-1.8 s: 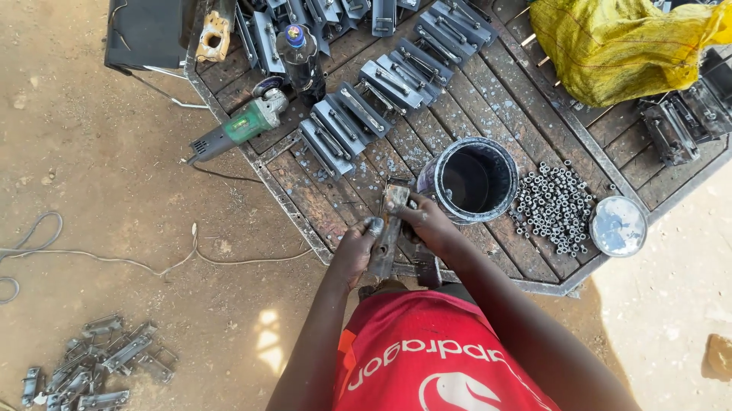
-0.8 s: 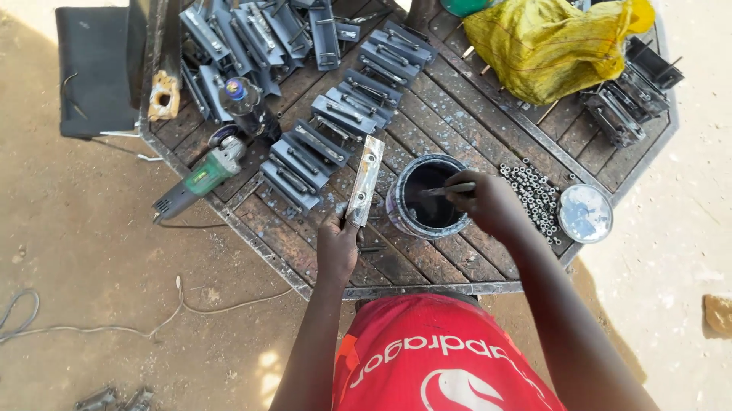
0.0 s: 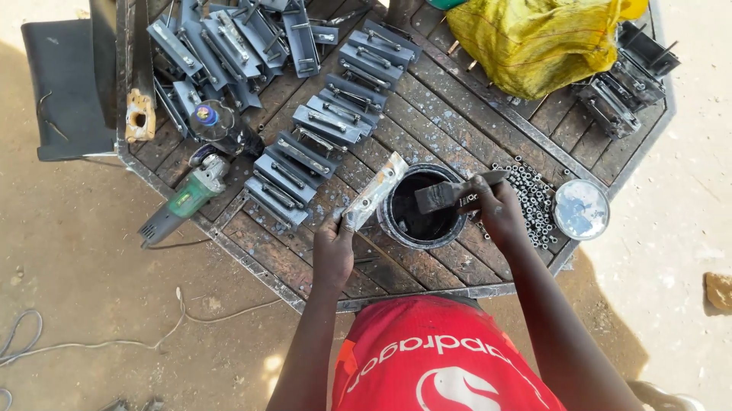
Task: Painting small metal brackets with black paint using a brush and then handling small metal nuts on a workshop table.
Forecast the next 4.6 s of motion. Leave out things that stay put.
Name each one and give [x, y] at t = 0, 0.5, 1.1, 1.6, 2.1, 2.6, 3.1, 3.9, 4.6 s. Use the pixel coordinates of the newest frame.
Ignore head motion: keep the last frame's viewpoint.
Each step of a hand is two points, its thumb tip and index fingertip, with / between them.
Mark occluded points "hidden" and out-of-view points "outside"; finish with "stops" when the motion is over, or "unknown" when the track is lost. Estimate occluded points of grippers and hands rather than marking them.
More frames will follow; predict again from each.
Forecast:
metal angle bracket with holes: [375, 192] [387, 201] [395, 210] [400, 211] [401, 216] [395, 210] [397, 194] [403, 196] [405, 195]
flat paint brush: [460, 193] [481, 191] [483, 179] [479, 183] [488, 182] [492, 181] [429, 208] [454, 195] [451, 218]
left hand: [349, 223]/[352, 214] [351, 219]/[360, 217] [359, 227]/[368, 233] [365, 226]/[368, 219] [359, 229]/[367, 230] [357, 230]/[367, 240] [366, 220]/[375, 222] [376, 215]/[377, 229] [378, 223]/[372, 234]
right hand: [477, 178]/[469, 185] [495, 183]/[489, 189] [490, 184]/[490, 180] [487, 184]/[484, 179] [500, 174]/[496, 176] [497, 179]/[496, 181] [437, 218]/[432, 217] [456, 211]/[449, 200] [447, 227]/[438, 218]

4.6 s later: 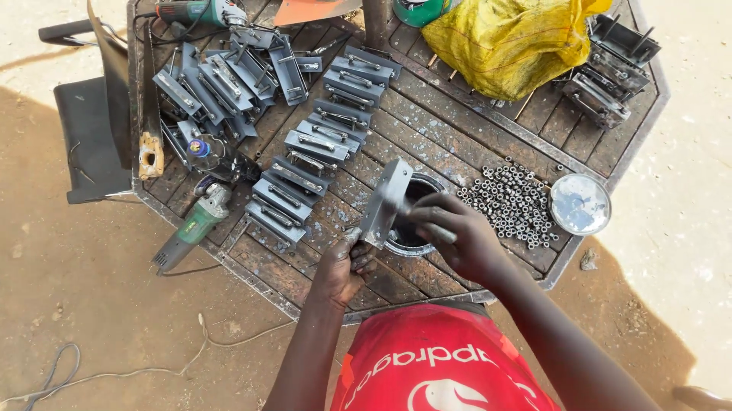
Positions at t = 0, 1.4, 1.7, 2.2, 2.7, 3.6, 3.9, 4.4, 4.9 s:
metal angle bracket with holes: [385, 203] [397, 190] [392, 186] [406, 204] [409, 210] [403, 191] [407, 203] [396, 219] [385, 211]
flat paint brush: [421, 220] [446, 214] [411, 247] [489, 159] [490, 166] [449, 219] [537, 126] [448, 206] [431, 208]
left hand: [362, 232]/[357, 244] [375, 224]/[382, 219] [369, 225]/[373, 221] [381, 234]/[386, 240] [380, 233]/[378, 240] [375, 223]/[378, 226] [368, 235]/[372, 236] [384, 228]/[376, 229] [391, 225]/[381, 224]
right hand: [417, 229]/[409, 221] [453, 210]/[444, 222] [416, 262]/[403, 255] [489, 162]/[488, 167] [497, 162]/[491, 156] [454, 207]/[440, 203] [546, 125]/[541, 118] [415, 228]/[408, 213] [393, 231]/[402, 222]

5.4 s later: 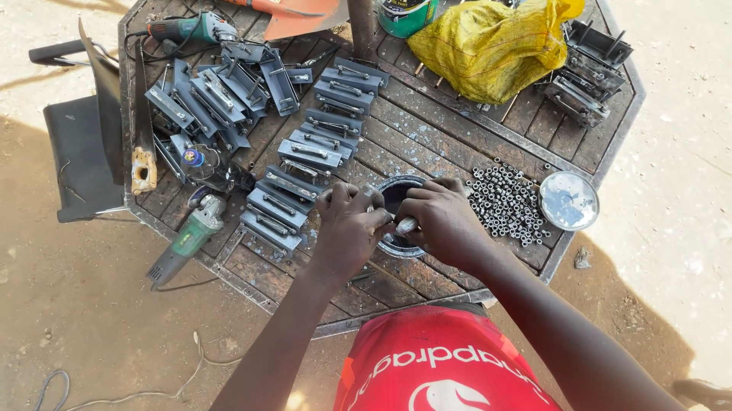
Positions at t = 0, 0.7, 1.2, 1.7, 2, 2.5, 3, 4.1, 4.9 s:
metal angle bracket with holes: [387, 212] [397, 218] [398, 222] [401, 223] [398, 220] [337, 218] [356, 221] [396, 227] [397, 224]
flat paint brush: [432, 211] [429, 237] [465, 213] [467, 192] [430, 218] [413, 204] [424, 196] [426, 221] [467, 208]
left hand: [396, 229]/[383, 223] [384, 233]/[390, 245] [367, 246]/[375, 253] [368, 257]/[376, 256] [371, 247]/[380, 247] [327, 253]/[331, 250] [325, 250]/[337, 252] [371, 247]/[384, 253] [370, 246]/[379, 254]
right hand: [399, 236]/[407, 224] [397, 245]/[402, 244] [492, 185]/[475, 213] [466, 179]/[475, 190] [429, 216]/[431, 215] [412, 210]/[412, 200] [429, 193]/[426, 196] [437, 227]/[430, 218] [480, 212]/[473, 208]

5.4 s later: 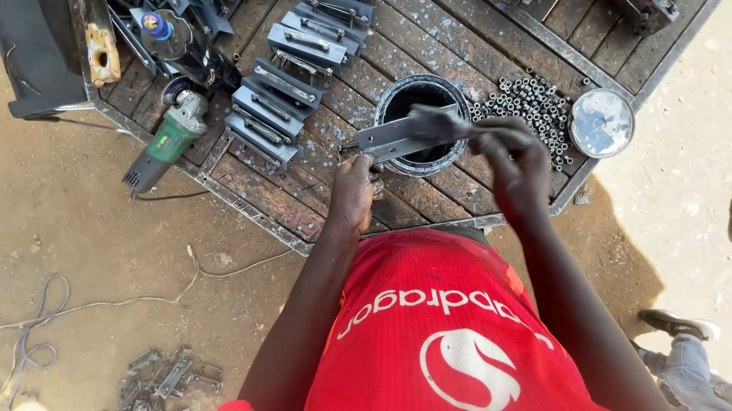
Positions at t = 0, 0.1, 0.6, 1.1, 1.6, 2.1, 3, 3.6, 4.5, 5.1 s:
metal angle bracket with holes: [406, 136] [407, 134] [427, 147] [419, 135] [416, 137] [412, 127] [418, 134] [427, 118] [432, 116] [425, 113]
flat paint brush: [469, 129] [499, 120] [468, 125] [478, 126] [472, 129] [529, 106] [514, 106] [519, 88] [481, 92] [541, 96]
left hand: [367, 159]/[377, 168] [371, 159]/[380, 166] [386, 157]/[395, 152] [379, 155]/[393, 157] [377, 155]/[387, 167] [370, 151]/[382, 151] [377, 158]/[389, 158] [385, 138]/[398, 151] [398, 129]/[409, 134] [387, 132]/[395, 141]
right hand: [487, 135]/[477, 130] [513, 124]/[507, 121] [492, 103]/[486, 118] [502, 106]/[493, 120] [472, 126]/[475, 137] [549, 92]/[546, 99] [531, 101]/[520, 101] [544, 91]/[530, 82] [513, 99]/[495, 84] [567, 98]/[553, 93]

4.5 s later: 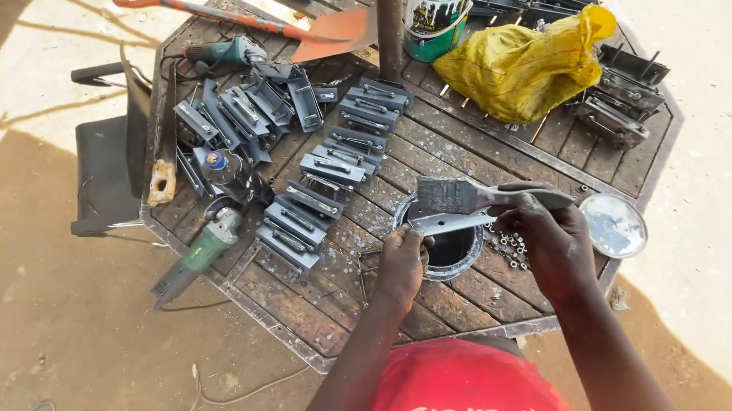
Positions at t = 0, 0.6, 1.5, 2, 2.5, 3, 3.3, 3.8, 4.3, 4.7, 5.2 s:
metal angle bracket with holes: [448, 220] [441, 218] [445, 223] [454, 226] [443, 223] [439, 223] [441, 221] [440, 224] [450, 240] stops
flat paint brush: [492, 198] [547, 200] [548, 202] [491, 216] [576, 207] [547, 221] [519, 249] [564, 234] [480, 228] [473, 231] [475, 235]
left hand: [418, 233]/[428, 237] [407, 236]/[416, 244] [411, 238]/[419, 252] [416, 240]/[430, 245] [401, 239]/[410, 247] [401, 242]/[409, 239] [400, 239]/[411, 233] [400, 247]/[412, 247] [417, 253]/[428, 255] [412, 246]/[430, 248] [422, 248]/[430, 262]
right hand: [522, 202]/[503, 191] [571, 200]/[557, 197] [571, 202]/[559, 198] [518, 200]/[507, 211] [607, 205]/[589, 204] [569, 214]/[558, 221] [519, 264]/[513, 252] [586, 236]/[570, 233] [511, 232]/[489, 224] [497, 245]/[480, 226] [494, 252]/[472, 238]

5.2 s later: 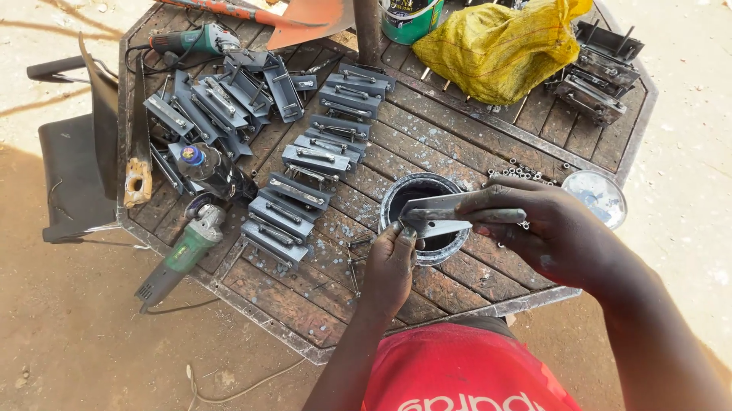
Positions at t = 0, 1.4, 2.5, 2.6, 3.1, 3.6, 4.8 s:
metal angle bracket with holes: [437, 218] [432, 211] [431, 215] [437, 217] [446, 207] [467, 185] hidden
flat paint brush: [463, 215] [505, 187] [559, 215] [504, 221] [509, 212] [523, 189] [494, 160]
left hand: [411, 233]/[419, 247] [393, 232]/[400, 229] [398, 235]/[408, 244] [408, 235]/[420, 251] [437, 222]/[453, 234] [454, 205]/[465, 205] [468, 182]/[463, 177]
right hand: [482, 231]/[460, 218] [530, 193]/[517, 184] [549, 222]/[547, 223] [509, 230]/[499, 217] [459, 237]/[456, 227] [485, 219]/[476, 207] [478, 177]/[472, 177]

